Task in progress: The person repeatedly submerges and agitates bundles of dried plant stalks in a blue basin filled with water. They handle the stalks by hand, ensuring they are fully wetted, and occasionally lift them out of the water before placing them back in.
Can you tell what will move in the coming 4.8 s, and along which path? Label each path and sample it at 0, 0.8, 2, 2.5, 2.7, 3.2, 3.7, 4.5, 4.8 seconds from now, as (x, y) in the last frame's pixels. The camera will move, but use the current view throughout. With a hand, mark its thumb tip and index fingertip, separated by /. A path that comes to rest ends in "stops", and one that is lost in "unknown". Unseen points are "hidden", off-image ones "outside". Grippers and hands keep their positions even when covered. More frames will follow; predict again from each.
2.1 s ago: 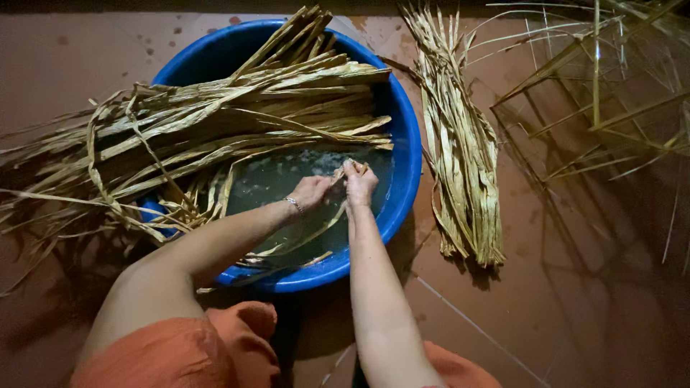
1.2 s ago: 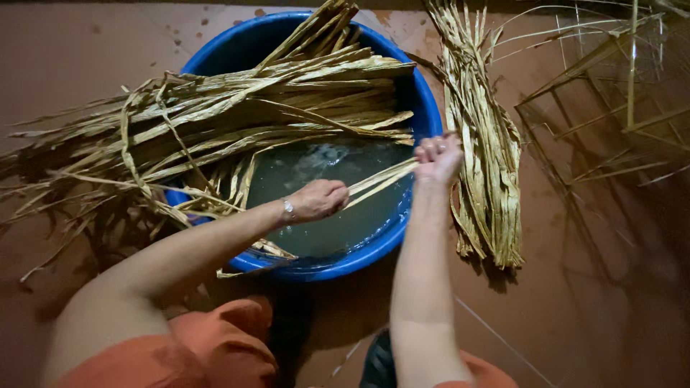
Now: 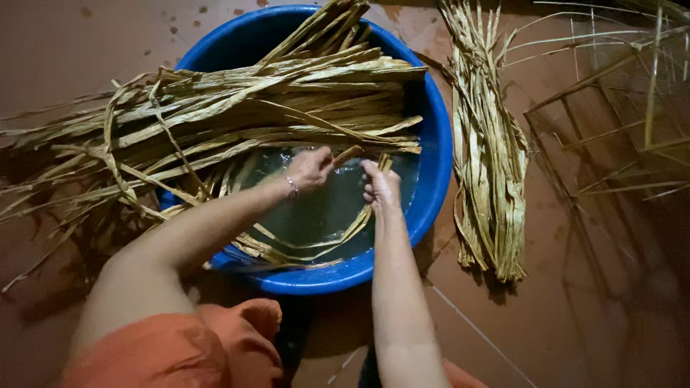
small bunch of dried stalks: (340, 239) (341, 233) (350, 193) (361, 186) (356, 193) (342, 220) (348, 210) (351, 220) (348, 224)
left hand: (327, 166)/(326, 163) (367, 180)/(360, 189) (351, 188)/(345, 191) (291, 195)/(287, 192) (260, 189)/(257, 187) (340, 145)/(348, 134) (339, 177)/(346, 168) (356, 180)/(353, 183) (358, 174)/(356, 178)
right hand: (366, 163)/(366, 164) (375, 167)/(370, 174) (418, 142)/(413, 144) (481, 146)/(474, 150) (475, 142)/(467, 154) (383, 164)/(383, 169) (397, 156)/(392, 159) (368, 165)/(371, 163) (362, 169)/(368, 168)

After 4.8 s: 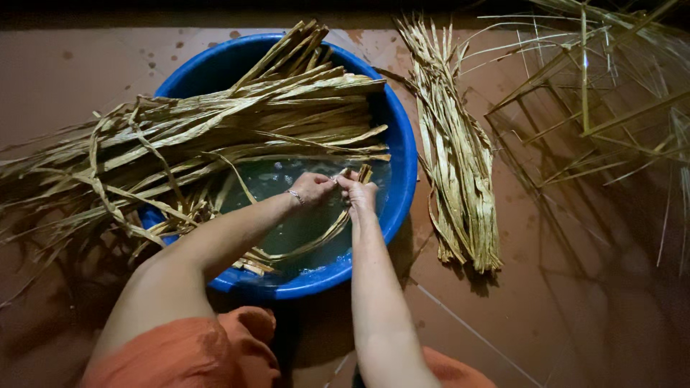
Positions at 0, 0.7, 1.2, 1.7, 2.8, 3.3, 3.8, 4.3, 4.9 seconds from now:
small bunch of dried stalks: (330, 232) (327, 233) (326, 224) (322, 229) (325, 203) (324, 217) (329, 217) (333, 217) (326, 217)
left hand: (335, 183)/(334, 187) (336, 182)/(331, 187) (342, 191)/(338, 196) (341, 186)/(338, 198) (240, 218)/(240, 216) (310, 174)/(313, 165) (328, 191)/(328, 188) (359, 184)/(354, 192) (338, 186)/(334, 194)
right hand: (338, 177)/(343, 175) (338, 175)/(340, 178) (358, 165)/(351, 174) (355, 166)/(343, 170) (415, 145)/(398, 152) (376, 172)/(369, 173) (350, 168)/(354, 170) (365, 170)/(365, 178) (346, 167)/(343, 171)

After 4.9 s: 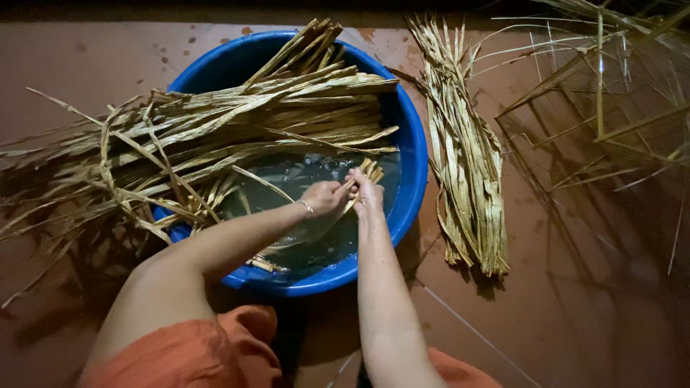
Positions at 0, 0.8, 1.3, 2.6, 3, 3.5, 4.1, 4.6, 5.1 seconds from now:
small bunch of dried stalks: (334, 218) (331, 207) (330, 214) (345, 195) (292, 181) (304, 176) (319, 180) (307, 179) (320, 184)
left hand: (348, 187)/(343, 195) (282, 218)/(285, 209) (356, 197)/(350, 201) (319, 210)/(314, 211) (319, 190)/(315, 187) (311, 182)/(310, 178) (283, 203)/(288, 192) (284, 206)/(277, 196) (333, 192)/(333, 181)
right hand: (356, 168)/(352, 171) (379, 166)/(374, 171) (384, 169)/(380, 170) (464, 135)/(452, 139) (320, 193)/(321, 160) (352, 177)/(352, 178) (400, 155)/(404, 158) (349, 191)/(354, 186) (339, 187)/(337, 183)

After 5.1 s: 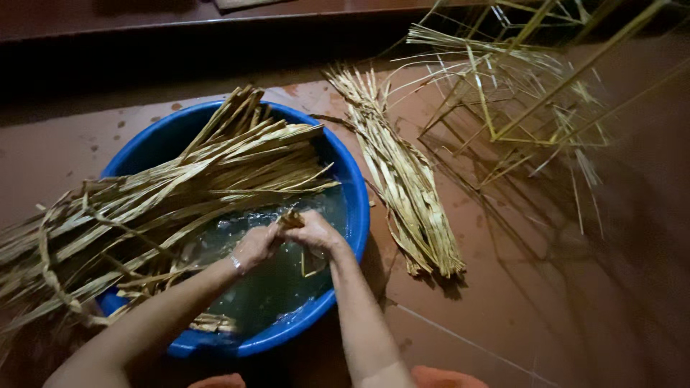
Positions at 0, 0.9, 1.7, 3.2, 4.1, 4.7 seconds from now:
small bunch of dried stalks: (264, 235) (254, 242) (248, 226) (260, 228) (244, 214) (260, 240)
left hand: (280, 239)/(278, 228) (228, 251)/(228, 257) (221, 252)/(214, 250) (227, 241)/(230, 237) (188, 238)/(197, 222) (252, 245)/(251, 244)
right hand: (282, 235)/(280, 231) (301, 222)/(307, 216) (321, 198)/(326, 195) (296, 214)/(302, 216) (304, 210)/(308, 210) (295, 225)/(300, 226)

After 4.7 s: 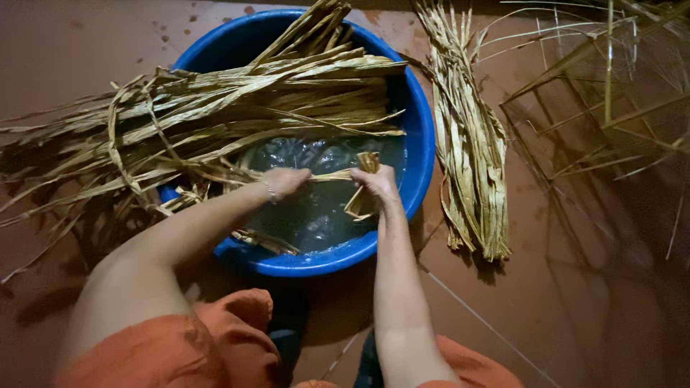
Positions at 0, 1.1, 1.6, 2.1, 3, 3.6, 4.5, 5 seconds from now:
small bunch of dried stalks: (313, 177) (347, 127) (357, 120) (515, 145) (476, 163) hidden hidden hidden
single dried stalk: hidden hidden hidden hidden hidden (317, 143) (324, 194) (325, 207)
left hand: (303, 180)/(302, 179) (252, 119)/(245, 121) (213, 82)/(212, 75) unknown
right hand: (352, 171)/(356, 172) (448, 85)/(441, 110) (516, 136)/(505, 141) (556, 205)/(550, 202) (496, 231)/(500, 227) (399, 196)/(402, 191) (344, 165)/(339, 161) (357, 160)/(354, 169)

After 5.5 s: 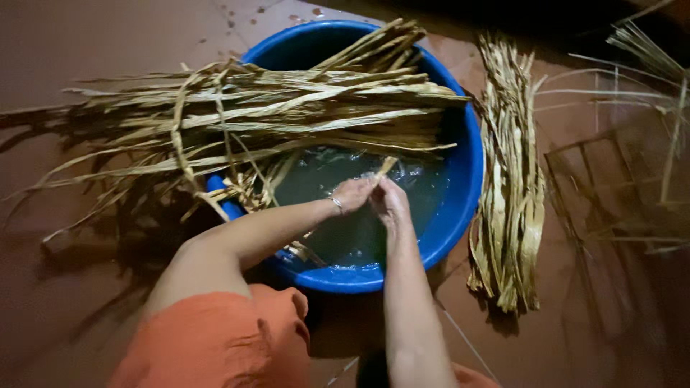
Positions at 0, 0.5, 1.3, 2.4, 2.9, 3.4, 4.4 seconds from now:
large tied bundle of dried stalks: (267, 111) (267, 111) (267, 111) (272, 138) (278, 114) (268, 106) (275, 103)
single dried stalk: (350, 200) (348, 213) (363, 205) (381, 229) (368, 229) (362, 227) (347, 237)
left hand: (374, 184)/(370, 192) (378, 202)/(369, 206) (291, 154)/(297, 142) (295, 164)/(314, 128) (283, 122)/(303, 106) (282, 174)/(298, 119) (361, 183)/(361, 175)
right hand: (383, 175)/(373, 178) (441, 149)/(436, 154) (427, 152)/(427, 158) (420, 149)/(423, 153) (410, 154)/(410, 158) (412, 156)/(412, 161) (390, 175)/(394, 170)

